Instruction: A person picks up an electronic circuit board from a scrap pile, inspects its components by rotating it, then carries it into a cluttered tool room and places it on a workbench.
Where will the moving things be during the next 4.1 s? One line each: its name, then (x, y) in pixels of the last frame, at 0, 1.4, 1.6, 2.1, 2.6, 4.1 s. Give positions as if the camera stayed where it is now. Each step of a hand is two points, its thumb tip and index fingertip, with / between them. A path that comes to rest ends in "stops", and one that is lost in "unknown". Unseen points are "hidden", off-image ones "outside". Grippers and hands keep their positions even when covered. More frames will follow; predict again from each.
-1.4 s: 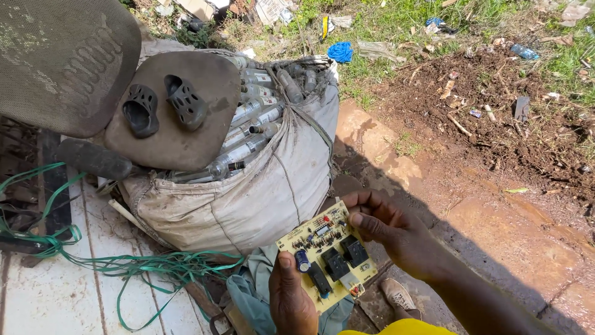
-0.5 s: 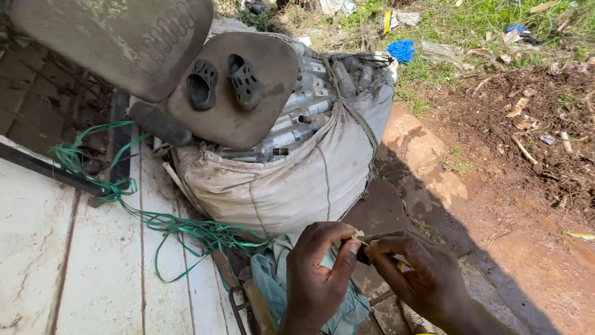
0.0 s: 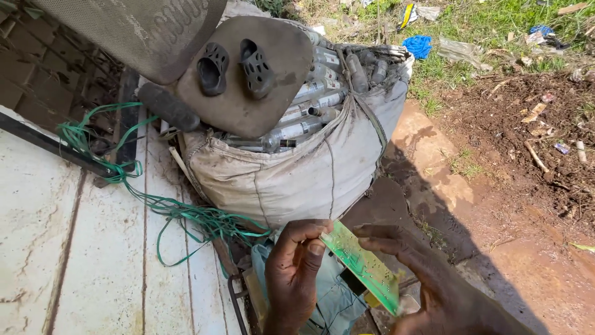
green and cream circuit board: (363, 267) (335, 215) (340, 206) (348, 216) (355, 202) (339, 217)
left hand: (316, 244)/(323, 232) (302, 247)/(310, 251) (293, 231)/(286, 207) (311, 234)/(309, 209) (314, 219)/(311, 194) (305, 240)/(322, 182)
right hand: (400, 333)/(364, 243) (380, 237)/(378, 226) (384, 238)/(382, 221) (386, 233)/(378, 218) (391, 222)/(392, 212) (364, 246)/(368, 214)

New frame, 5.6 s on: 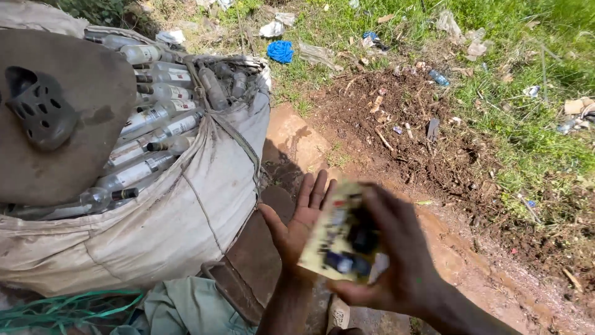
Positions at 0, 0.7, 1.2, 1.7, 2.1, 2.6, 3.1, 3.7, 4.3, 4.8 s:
green and cream circuit board: (346, 234) (369, 169) (376, 159) (360, 180) (442, 196) (447, 214) (425, 223) (393, 213) (377, 224) (505, 191)
left hand: (260, 206)/(314, 170) (296, 159)/(355, 135) (308, 140)/(365, 118) (300, 126)/(357, 108) (402, 188)/(417, 184) (410, 207)/(412, 206) (390, 193)/(389, 187) (357, 188)/(368, 196) (333, 176)/(377, 181) (313, 166)/(362, 157)
right hand: (330, 287)/(365, 195) (355, 206)/(405, 126) (352, 198)/(420, 117) (322, 193)/(370, 118) (492, 190)/(431, 177) (498, 212)/(437, 193) (462, 225)/(414, 201) (374, 243)/(413, 187) (403, 232)/(388, 249) (503, 234)/(494, 241)

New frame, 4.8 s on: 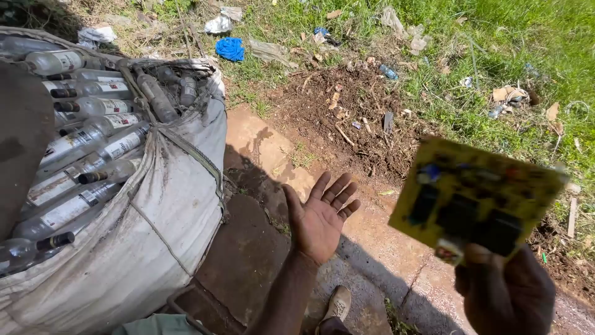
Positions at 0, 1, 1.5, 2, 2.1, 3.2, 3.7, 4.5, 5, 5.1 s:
green and cream circuit board: (476, 200) (369, 234) (351, 233) (375, 218) (378, 213) (457, 136) (451, 133) (493, 99) (475, 98) (560, 111)
left hand: (283, 188)/(332, 170) (352, 222)/(355, 221) (343, 225)/(343, 218) (352, 214)/(350, 199) (358, 208)/(355, 193) (438, 126)/(431, 120) (432, 123)/(425, 117) (398, 56)/(408, 74) (415, 49)/(427, 73) (412, 58)/(421, 77)
right hand: (479, 244)/(470, 250) (395, 248)/(373, 246) (372, 244)/(359, 241) (395, 234)/(378, 227) (399, 227)/(382, 221) (478, 151)/(469, 143) (473, 147)/(462, 141) (496, 111)/(514, 94) (473, 111)/(495, 98) (554, 129)/(577, 126)

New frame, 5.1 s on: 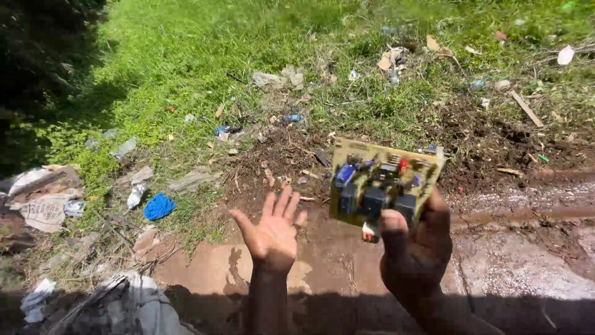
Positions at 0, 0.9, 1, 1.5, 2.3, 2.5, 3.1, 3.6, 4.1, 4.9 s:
green and cream circuit board: (384, 186) (340, 225) (335, 221) (339, 223) (339, 226) (338, 224) (335, 227) stops
left hand: (231, 215)/(273, 190) (311, 216)/(308, 219) (307, 218)/(305, 218) (308, 226)/(309, 219) (308, 226)/(308, 221) (309, 227)/(309, 220) (305, 231)/(307, 220) (304, 229)/(306, 221) (315, 235)/(308, 223) (318, 239)/(314, 226)
right hand: (392, 217)/(413, 184) (359, 222)/(353, 205) (357, 222)/(354, 204) (368, 210)/(347, 198) (370, 214)/(353, 206) (369, 219)/(356, 205) (364, 221)/(350, 206) (365, 219)/(351, 209) (360, 218)/(362, 218) (342, 219)/(340, 222)

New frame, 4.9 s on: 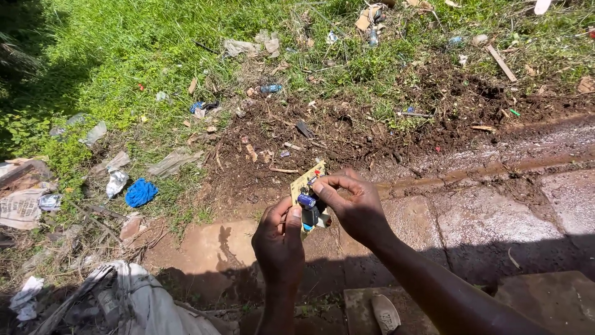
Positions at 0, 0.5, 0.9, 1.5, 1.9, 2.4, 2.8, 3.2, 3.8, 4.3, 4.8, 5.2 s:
green and cream circuit board: (310, 197) (314, 200) (319, 195) (326, 214) (326, 180) (360, 140) (283, 217) (318, 193) (328, 199) stops
left hand: (294, 210)/(290, 198) (291, 209)/(285, 198) (283, 210)/(284, 197) (294, 209)/(297, 196) (254, 210)/(286, 188) (222, 221)/(257, 178) (223, 231)/(261, 183) (250, 214)/(290, 189) (301, 222)/(299, 206) (303, 222)/(299, 207) (297, 218)/(291, 204) (296, 217)/(294, 205)
right hand: (317, 188)/(315, 191) (326, 211)/(316, 198) (331, 209)/(327, 199) (341, 209)/(327, 184) (340, 205)/(330, 177) (364, 181)/(375, 179) (325, 243)/(317, 236) (344, 213)/(345, 205) (359, 206)/(355, 208) (361, 208)/(355, 211) (359, 209)/(351, 213) (364, 205)/(351, 206)

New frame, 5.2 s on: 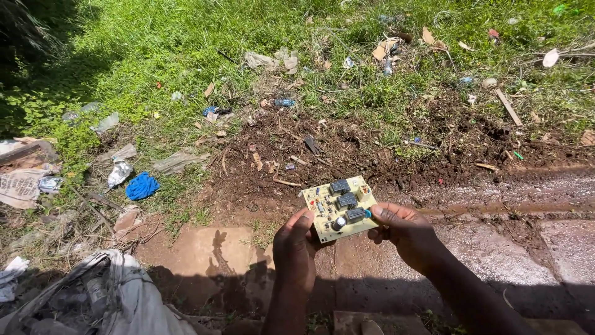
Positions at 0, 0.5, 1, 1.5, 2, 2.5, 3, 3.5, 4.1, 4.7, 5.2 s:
green and cream circuit board: (341, 208) (342, 206) (344, 204) (345, 203) (344, 206) (332, 213) (335, 216) (337, 217) (335, 219) (339, 223) (357, 216)
left hand: (310, 216)/(307, 208) (314, 217)/(308, 205) (316, 217)/(310, 205) (314, 218)/(309, 206) (313, 221)/(308, 211) (302, 227)/(299, 216) (303, 227)/(297, 217) (307, 229)/(302, 216) (300, 224)/(301, 219) (308, 230)/(302, 210) (330, 221)/(332, 215)
right hand: (376, 215)/(362, 215) (376, 214)/(362, 206) (376, 211)/(363, 204) (376, 210)/(364, 205) (375, 214)/(364, 209) (365, 233)/(351, 218) (385, 214)/(357, 217) (386, 216)/(358, 220) (361, 242)/(359, 219) (369, 241)/(367, 214) (390, 208)/(380, 203)

